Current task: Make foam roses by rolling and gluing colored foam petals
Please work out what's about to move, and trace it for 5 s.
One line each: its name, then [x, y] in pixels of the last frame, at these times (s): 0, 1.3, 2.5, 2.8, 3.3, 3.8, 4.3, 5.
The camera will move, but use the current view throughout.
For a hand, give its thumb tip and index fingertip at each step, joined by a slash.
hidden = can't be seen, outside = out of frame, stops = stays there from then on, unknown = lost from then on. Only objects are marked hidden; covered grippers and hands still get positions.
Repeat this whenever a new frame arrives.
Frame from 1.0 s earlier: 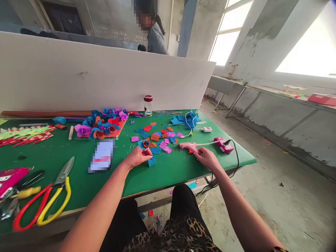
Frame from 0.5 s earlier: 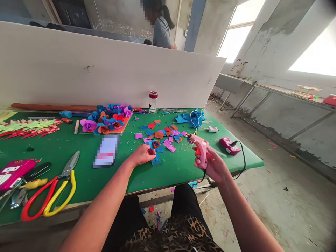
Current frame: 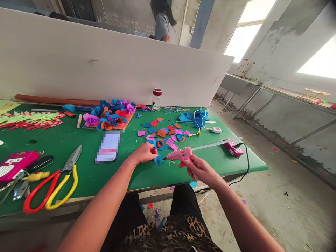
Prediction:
pink hot glue gun: [182, 155] [178, 156] [173, 156] stops
right hand: [184, 159]/[181, 164] [179, 162]/[180, 166] [175, 165]/[175, 167] stops

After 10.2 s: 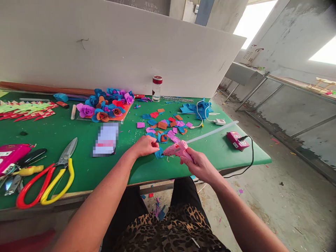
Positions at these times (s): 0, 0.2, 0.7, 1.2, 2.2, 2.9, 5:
pink hot glue gun: [178, 150] [177, 151] [180, 149] [183, 147] [181, 149] [184, 148] [197, 140]
blue foam rose with orange center: [163, 138] [163, 138] [163, 138] [163, 138] [163, 138] [163, 138] [153, 102]
left hand: [157, 150]/[157, 151] [157, 150]/[157, 151] [157, 150]/[157, 151] [157, 150]/[157, 151] [157, 150]/[157, 151] [158, 150]/[157, 150] [151, 111]/[151, 111]
right hand: [182, 157]/[184, 162] [179, 158]/[182, 163] [182, 157]/[185, 161] [185, 154]/[186, 159] [183, 156]/[186, 161] [189, 151]/[185, 153] [165, 111]/[164, 118]

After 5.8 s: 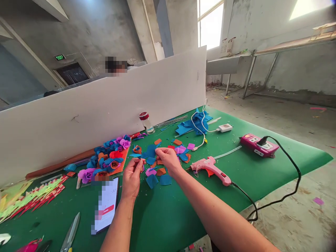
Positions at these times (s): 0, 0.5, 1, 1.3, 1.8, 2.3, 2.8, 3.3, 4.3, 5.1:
blue foam rose with orange center: [142, 152] [147, 155] [143, 155] [147, 153] [148, 152] [149, 154] [149, 154] [149, 154] [144, 156] [141, 155]
left hand: [143, 160]/[143, 162] [145, 165]/[147, 166] [147, 164]/[149, 166] [150, 163]/[151, 165] [151, 163]/[152, 163] [152, 163]/[153, 164] [152, 164]/[153, 165] [152, 164]/[152, 164] [149, 164]/[151, 165] [148, 163]/[151, 161]
right hand: [155, 150]/[155, 156] [153, 149]/[155, 160] [152, 151]/[154, 160] [154, 150]/[157, 159] [156, 150]/[160, 160] [155, 150]/[155, 159] [155, 151]/[157, 159] [154, 152]/[156, 160] [152, 162]/[143, 157] [147, 160]/[148, 160]

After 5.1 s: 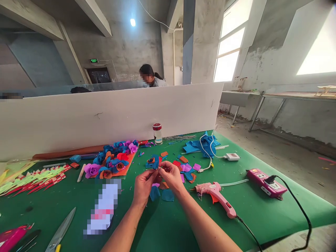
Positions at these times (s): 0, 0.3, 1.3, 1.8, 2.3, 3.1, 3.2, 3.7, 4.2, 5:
left hand: [159, 171]/[160, 171] [159, 171]/[161, 171] [160, 172]/[162, 172] [155, 169]/[155, 169] [155, 170]/[156, 167] [155, 171]/[155, 168] [155, 172]/[155, 167] [156, 173]/[155, 168] [155, 170]/[154, 167] [154, 170]/[151, 164]
right hand: [158, 169]/[158, 168] [159, 169]/[159, 169] [155, 170]/[155, 169] [160, 168]/[160, 168] [157, 172]/[160, 175] [155, 173]/[156, 174] [154, 174]/[153, 173] [154, 174]/[156, 174] [155, 171]/[155, 168] [159, 169]/[157, 165]

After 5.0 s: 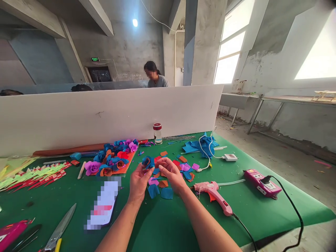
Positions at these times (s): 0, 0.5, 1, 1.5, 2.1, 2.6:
blue foam rose with orange center: [148, 163] [156, 168] [151, 169] [149, 168] [149, 172] [151, 170]
left hand: [154, 168]/[152, 163] [155, 178]/[155, 161] [143, 165]/[145, 166] [144, 165]/[145, 168] [145, 166]/[146, 171] [146, 168]/[148, 169]
right hand: [159, 167]/[157, 164] [160, 170]/[159, 169] [158, 172]/[156, 170] stops

